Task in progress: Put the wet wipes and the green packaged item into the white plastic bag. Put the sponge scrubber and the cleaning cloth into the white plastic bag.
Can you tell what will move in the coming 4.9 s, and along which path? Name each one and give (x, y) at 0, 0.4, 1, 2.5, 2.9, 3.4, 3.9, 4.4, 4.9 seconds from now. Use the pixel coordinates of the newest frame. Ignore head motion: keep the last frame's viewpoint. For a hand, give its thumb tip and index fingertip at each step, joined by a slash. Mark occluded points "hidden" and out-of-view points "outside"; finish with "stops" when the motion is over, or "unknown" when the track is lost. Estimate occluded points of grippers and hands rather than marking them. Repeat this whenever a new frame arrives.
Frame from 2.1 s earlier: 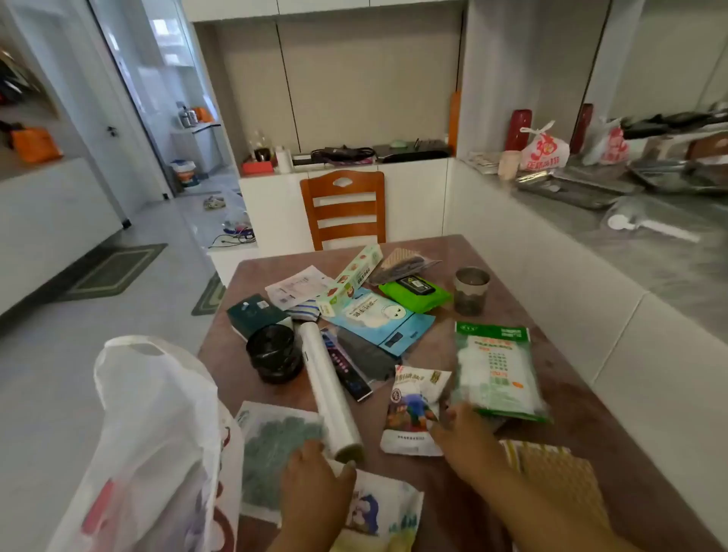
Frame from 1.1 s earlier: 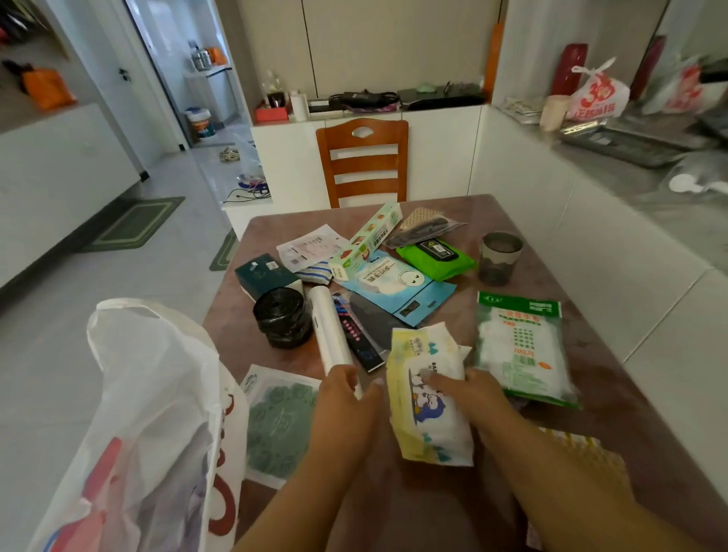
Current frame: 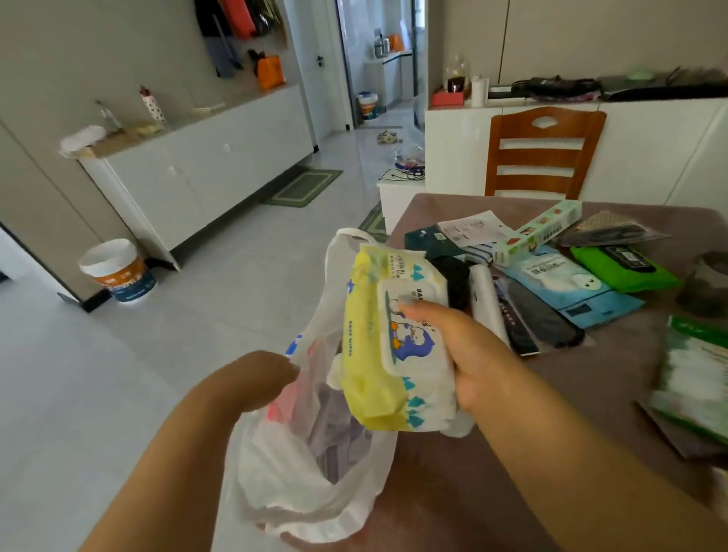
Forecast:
white plastic shopping bag: (318, 432) (330, 425) (342, 400) (340, 398) (407, 327) stops
yellow and white wet wipes pack: (398, 339) (352, 352) (334, 436) stops
small white printed packet: (457, 423) (416, 395) (380, 371) hidden hidden hidden hidden hidden hidden
flat white packet with green item: (447, 362) (447, 362) (447, 362) (363, 362) (358, 353) stops
stack of scouring sponges: outside outside outside outside outside outside outside (705, 387) (691, 381)
green and white plastic packet: (696, 378) (696, 378) (696, 378) (696, 378) (696, 378) (696, 378) (696, 378) outside (693, 340)
left hand: (289, 368)/(291, 385) (287, 353)/(297, 359) (289, 347)/(290, 368) (340, 288)/(336, 308) (511, 321)/(504, 332) unknown
right hand: (393, 313)/(383, 311) (342, 329)/(345, 332) (414, 330)/(408, 330) (382, 344)/(380, 352) (513, 356)/(519, 368) unknown

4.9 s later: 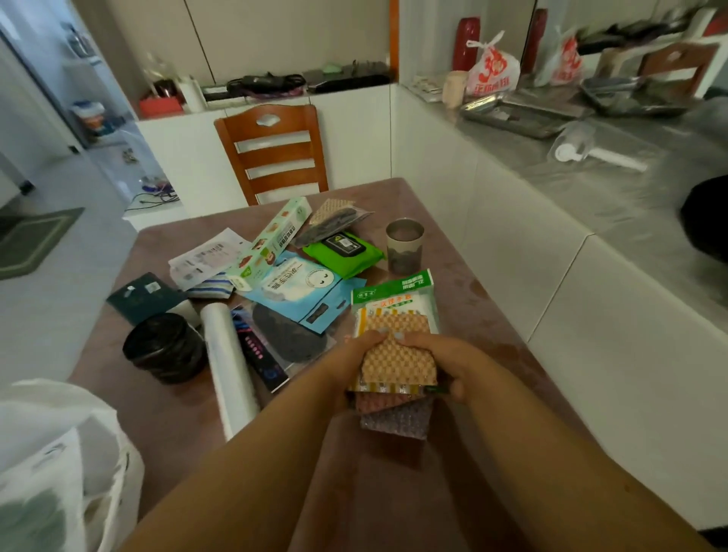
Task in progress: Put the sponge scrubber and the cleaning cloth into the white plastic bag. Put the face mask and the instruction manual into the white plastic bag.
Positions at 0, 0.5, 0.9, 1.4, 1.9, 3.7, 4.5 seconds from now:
white plastic shopping bag: (63, 467) (63, 467) (63, 467) outside outside outside outside
stack of scouring sponges: (395, 355) (242, 441) outside outside outside stops
green and white plastic packet: (395, 310) (235, 340) (95, 451) (9, 441) (29, 465) stops
grey glittery scouring pad: (398, 418) (266, 542) outside outside outside hidden hidden
packaged black eye mask: (280, 339) (280, 339) (280, 339) (280, 339) (280, 339) (270, 328) (254, 349)
left hand: (399, 328)/(387, 344) (212, 420)/(229, 428) outside outside outside (275, 340)/(273, 358) (259, 349)/(252, 351)
right hand: (386, 338)/(398, 344) (227, 423)/(245, 408) outside outside (47, 490)/(113, 452) (305, 336)/(324, 344) (303, 299)/(308, 298)

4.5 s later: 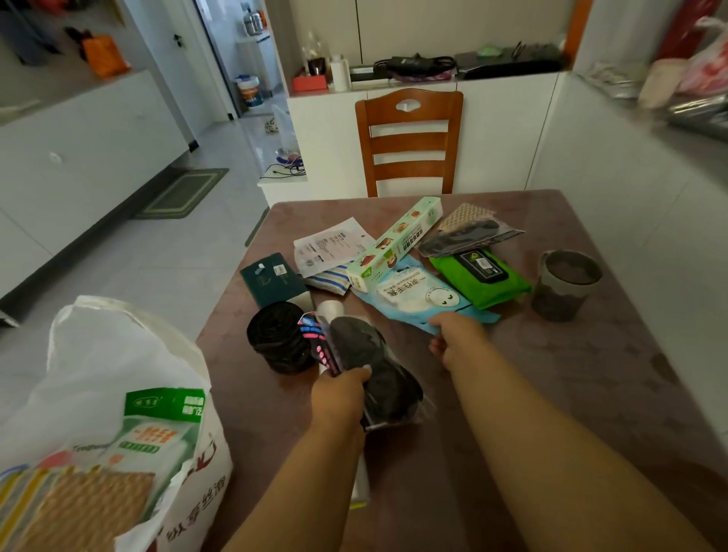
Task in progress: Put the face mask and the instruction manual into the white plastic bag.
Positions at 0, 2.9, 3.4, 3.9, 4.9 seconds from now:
packaged black eye mask: (366, 368) (380, 336) (394, 282) (398, 280) hidden
blue disposable gloves packet: (423, 298) (440, 341) (471, 298) (474, 284) (33, 536)
white and pink printed packet: (333, 247) (333, 173) (429, 372) (449, 372) outside
blue and white striped cloth: (331, 279) (357, 209) hidden hidden hidden
left hand: (374, 372)/(362, 368) (333, 198)/(319, 196) (408, 300)/(415, 302) (419, 291)/(409, 306) outside
right hand: (426, 323)/(430, 320) (445, 319)/(448, 312) (490, 295)/(470, 297) (455, 333)/(456, 321) outside

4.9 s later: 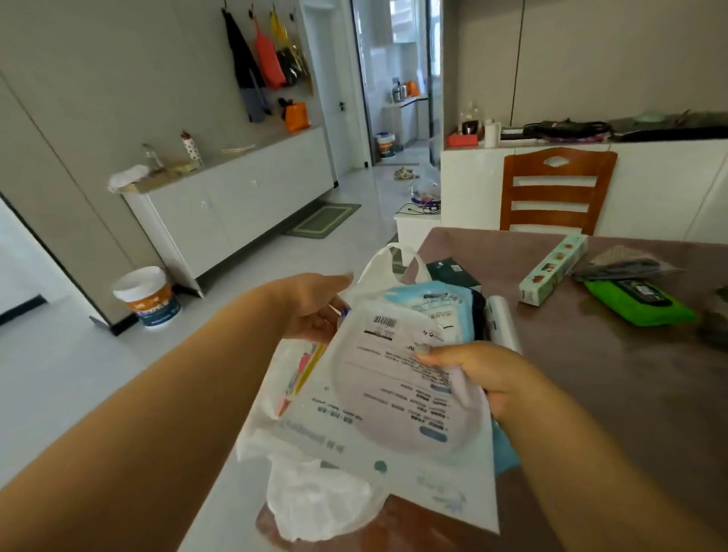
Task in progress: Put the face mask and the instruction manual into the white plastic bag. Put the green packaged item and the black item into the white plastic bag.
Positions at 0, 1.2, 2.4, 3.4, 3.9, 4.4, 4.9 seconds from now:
white plastic shopping bag: (318, 467) (347, 428) (365, 422) (351, 336) stops
blue disposable gloves packet: (441, 316) (402, 358) (362, 427) (390, 379) stops
white and pink printed packet: (392, 398) hidden (394, 346) stops
packaged black eye mask: (622, 270) (622, 270) (622, 270) (622, 270) (622, 270) (625, 268) (631, 237)
left hand: (354, 277)/(350, 317) (362, 330)/(354, 370) (392, 321)/(385, 332) (493, 281)/(484, 288) (588, 278)/(567, 277) (615, 262)/(601, 277) (605, 242)/(579, 252)
right hand: (412, 363)/(407, 354) (414, 326)/(441, 301) (423, 215)/(425, 215) (484, 215)/(486, 222) (628, 273)/(624, 286) (622, 263)/(631, 272) (651, 228)/(651, 226)

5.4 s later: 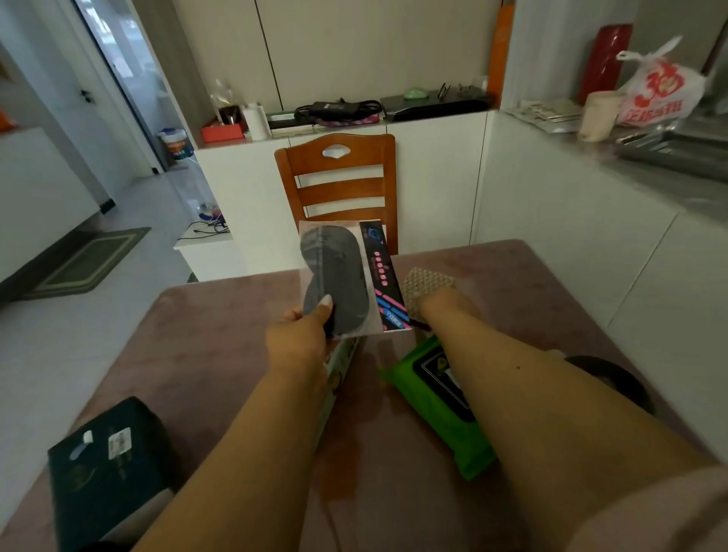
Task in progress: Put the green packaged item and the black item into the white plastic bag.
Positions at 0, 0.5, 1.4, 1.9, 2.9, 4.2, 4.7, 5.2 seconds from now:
packaged black eye mask: (350, 279) (328, 293) (408, 494) outside hidden hidden hidden hidden
beige woven sponge: (428, 286) (389, 238) (312, 382) outside hidden hidden hidden hidden
bright green wipes pack with black lid: (446, 398) (446, 398) (399, 397) outside hidden hidden hidden hidden
left hand: (332, 299)/(327, 308) (320, 315)/(320, 306) (340, 373)/(384, 375) outside/(352, 549) unknown
right hand: (404, 303)/(420, 315) (410, 259)/(416, 251) (370, 342)/(395, 340) outside unknown

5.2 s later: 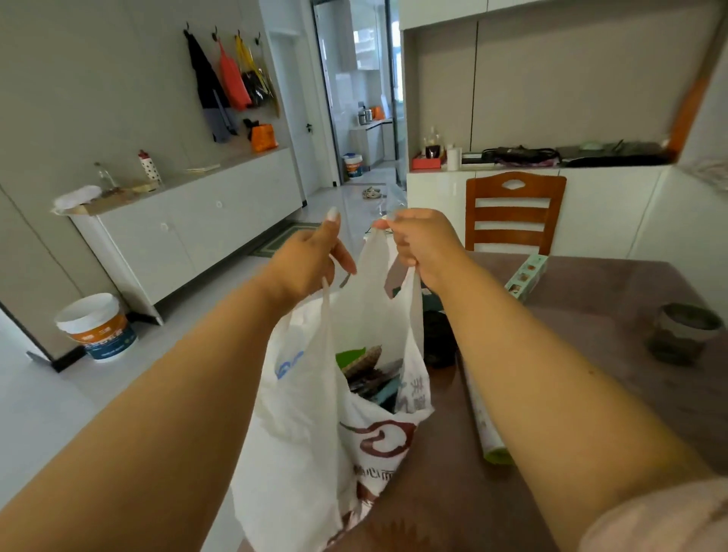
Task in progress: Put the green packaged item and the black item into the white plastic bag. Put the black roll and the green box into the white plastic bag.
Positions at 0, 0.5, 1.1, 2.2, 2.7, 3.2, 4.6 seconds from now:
white plastic shopping bag: (330, 410) (339, 417) (290, 376) stops
black roll of garbage bags: (439, 339) hidden hidden (456, 296) (531, 307) (556, 306) (432, 333)
dark green box: (430, 302) (430, 302) (430, 302) (430, 302) (424, 292) (443, 266) (340, 361)
left hand: (338, 208)/(355, 269) (373, 255)/(365, 309) (564, 218)/(548, 242) (479, 293)/(432, 300) (461, 286)/(424, 296) (477, 272)/(438, 285) (356, 312)/(334, 329)
right hand: (390, 220)/(376, 227) (402, 251)/(409, 262) (534, 270)/(522, 294) (504, 304)/(499, 319) (540, 300)/(533, 297) (568, 295)/(557, 290) (443, 304)/(406, 316)

